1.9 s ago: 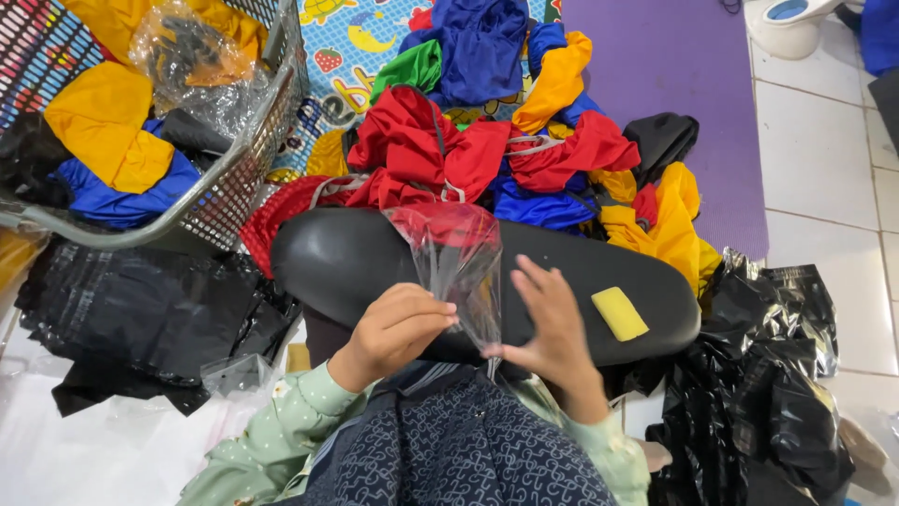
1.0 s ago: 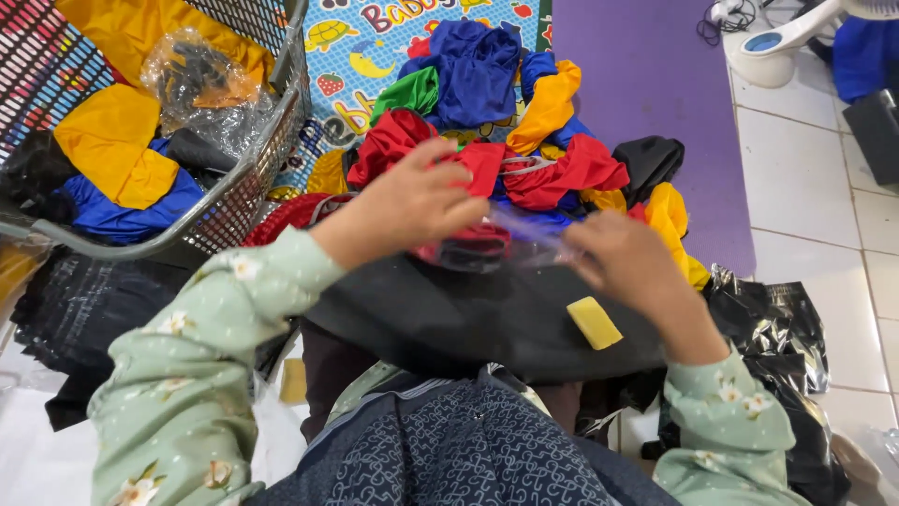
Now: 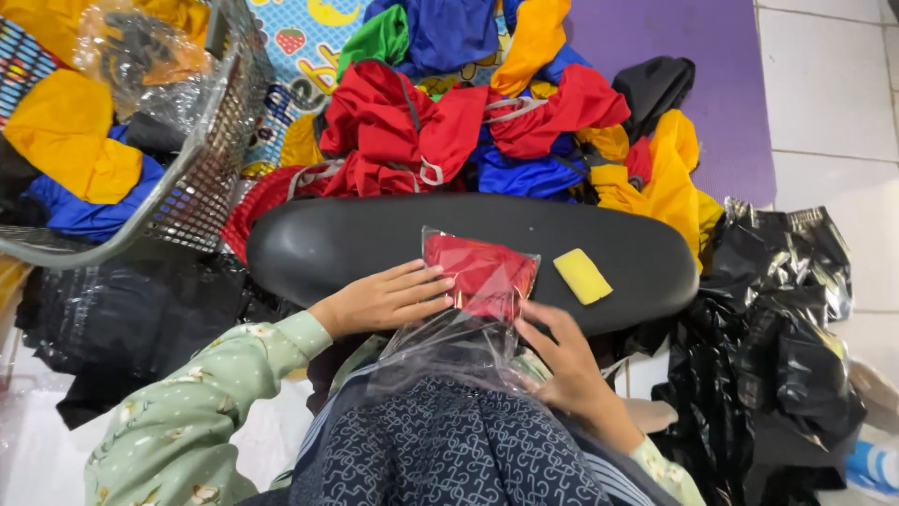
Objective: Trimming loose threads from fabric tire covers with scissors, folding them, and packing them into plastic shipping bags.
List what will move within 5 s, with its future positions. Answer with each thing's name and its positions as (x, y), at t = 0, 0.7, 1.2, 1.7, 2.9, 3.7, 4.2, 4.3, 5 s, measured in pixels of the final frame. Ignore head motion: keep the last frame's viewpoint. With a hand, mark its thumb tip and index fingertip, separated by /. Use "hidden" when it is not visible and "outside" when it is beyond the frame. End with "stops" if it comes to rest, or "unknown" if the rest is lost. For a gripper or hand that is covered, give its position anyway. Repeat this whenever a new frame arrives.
red fabric cover in clear plastic bag: (478, 288) (477, 281) (484, 267) (481, 257) (475, 272) (448, 291) (442, 281) (440, 275) (418, 280)
left hand: (425, 316)/(451, 302) (431, 301)/(443, 300) (443, 254)/(438, 251) (499, 287)/(518, 262) (468, 267)/(424, 196) (417, 329)/(424, 287) (409, 297)/(415, 264) (408, 295)/(414, 262) (198, 330)/(163, 319)
right hand: (505, 371)/(516, 323) (510, 330)/(497, 318) (520, 275)/(533, 271) (520, 287)/(555, 265) (495, 276)/(547, 221) (486, 320)/(494, 287) (430, 319)/(429, 289) (413, 322)/(409, 283) (428, 301)/(421, 258)

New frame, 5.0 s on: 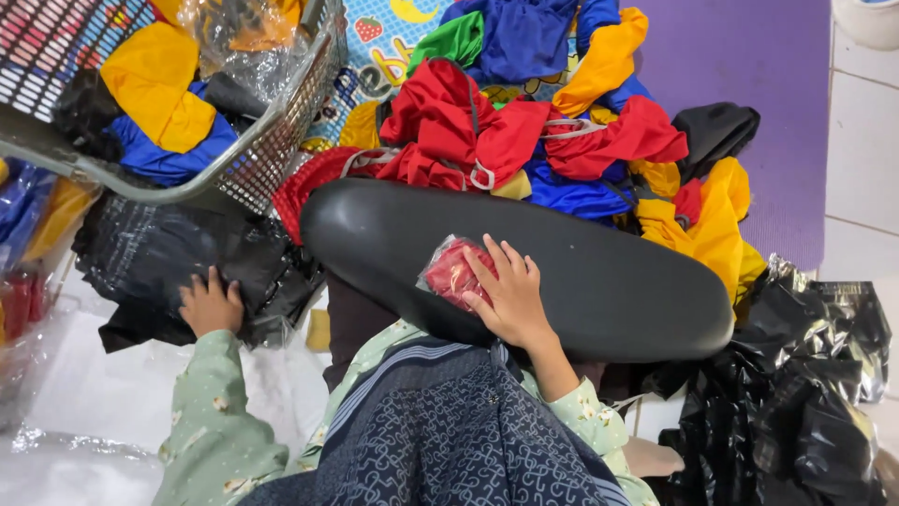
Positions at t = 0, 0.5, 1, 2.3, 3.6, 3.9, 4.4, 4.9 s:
red fabric cover in clear plastic bag: (458, 273) (455, 272) (457, 272) (489, 286) (573, 301) (570, 299) (574, 302) (646, 298)
black plastic shipping bag: (190, 267) (190, 267) (207, 270) (389, 224) (451, 253) (455, 247) (472, 248) (489, 270)
left hand: (235, 282)/(206, 264) (264, 285)/(226, 268) (220, 289)/(230, 288) (422, 250)/(443, 234) (397, 250)/(408, 247) (503, 266)/(506, 246) (515, 268)/(514, 272) (543, 339)/(550, 332)
right hand: (464, 295)/(465, 252) (464, 295)/(466, 252) (462, 296)/(465, 252) (478, 298)/(518, 240) (562, 293)/(607, 279) (559, 291)/(605, 276) (566, 295)/(614, 279) (650, 299)/(692, 281)

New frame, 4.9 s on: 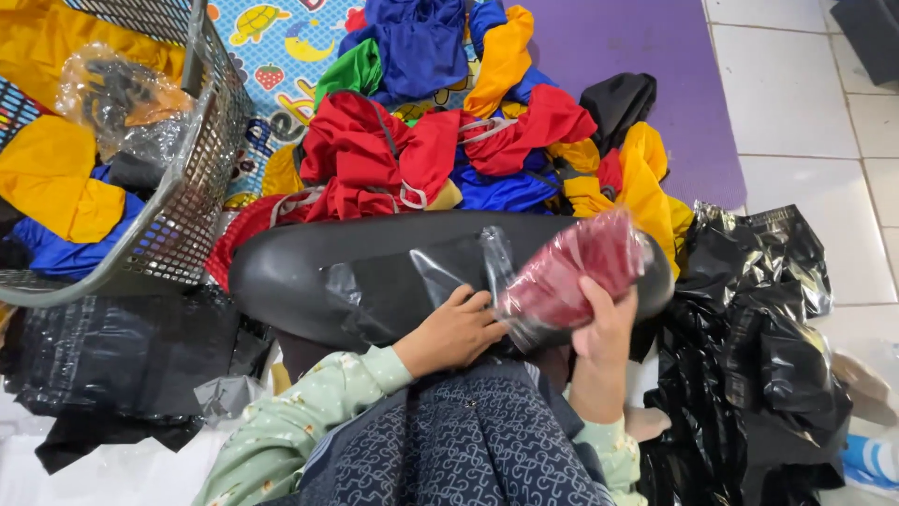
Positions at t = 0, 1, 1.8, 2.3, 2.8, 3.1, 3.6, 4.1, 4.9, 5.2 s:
red fabric cover in clear plastic bag: (576, 274) (507, 276) (471, 338) (475, 328) (484, 311) (448, 291) (440, 271) (449, 308) hidden hidden
black plastic shipping bag: (421, 285) (398, 265) (408, 267) (433, 250) (437, 244) (433, 233) (430, 224) (436, 248) (425, 260) (421, 268)
left hand: (496, 338)/(501, 329) (446, 278)/(458, 243) (463, 309)/(492, 275) (477, 310)/(509, 290) (467, 306)/(517, 285) (468, 315)/(483, 303) (426, 312)/(431, 309) (434, 335)/(430, 341) (431, 355)/(430, 358) (425, 363)/(427, 364)
right hand: (579, 275)/(613, 247) (504, 289)/(524, 242) (469, 332)/(475, 304) (475, 330)/(497, 293) (468, 325)/(464, 318) (465, 312)/(460, 292) (472, 283)/(457, 271) (476, 321)/(458, 302) (446, 316)/(456, 328) (421, 332)/(442, 349)

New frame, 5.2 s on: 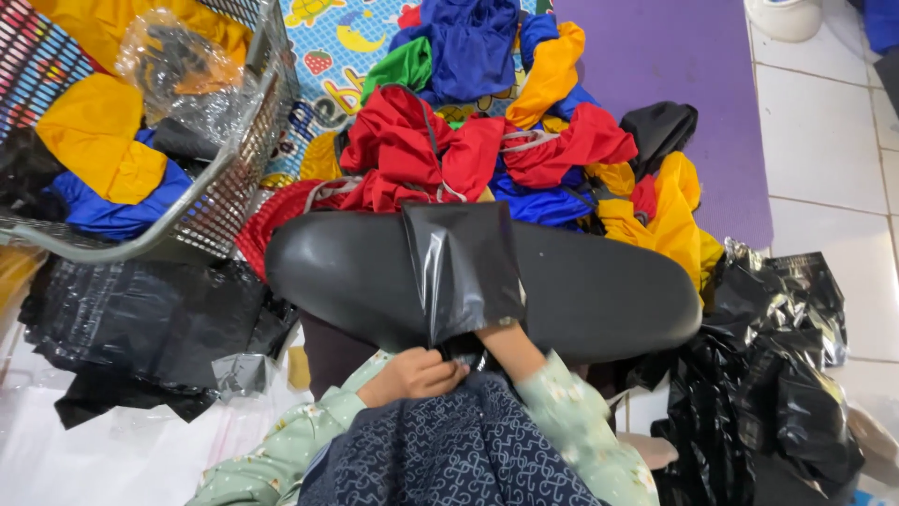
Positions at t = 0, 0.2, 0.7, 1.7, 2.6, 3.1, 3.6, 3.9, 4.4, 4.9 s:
black plastic shipping bag: (464, 274) (469, 299) (473, 314) (479, 330) (490, 287) (487, 270) (491, 291) (491, 282) (493, 272) (487, 262)
left hand: (461, 369)/(462, 370) (450, 396)/(451, 391) (416, 305)/(444, 292) (446, 346)/(463, 324) (434, 269)/(443, 274) (422, 265)/(433, 276) (437, 276)/(433, 277) (445, 270)/(436, 273) (448, 260)/(437, 251) (474, 287)/(476, 251)
right hand: (456, 337)/(474, 356) (463, 385)/(474, 394) (521, 347)/(512, 309) (513, 358)/(498, 342) (515, 303)/(554, 270) (560, 294)/(553, 284) (557, 310)/(552, 326) (487, 329)/(497, 297) (460, 327)/(455, 291) (472, 303)/(471, 269)

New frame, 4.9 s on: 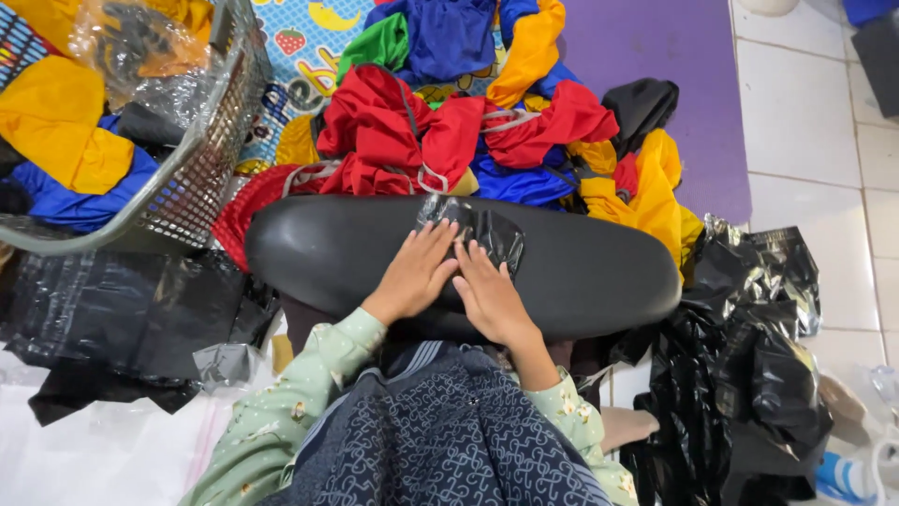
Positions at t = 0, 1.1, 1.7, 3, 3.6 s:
black plastic shipping bag: (471, 239) (512, 273) (485, 284) (478, 270) (481, 260)
left hand: (458, 264)/(460, 228) (477, 285)/(487, 276) (447, 280)/(430, 300) (501, 268)/(501, 227) (479, 247)/(488, 229)
right hand: (457, 281)/(455, 247) (541, 295)/(546, 300) (528, 300)/(532, 328) (475, 285)/(483, 265) (471, 274)/(479, 250)

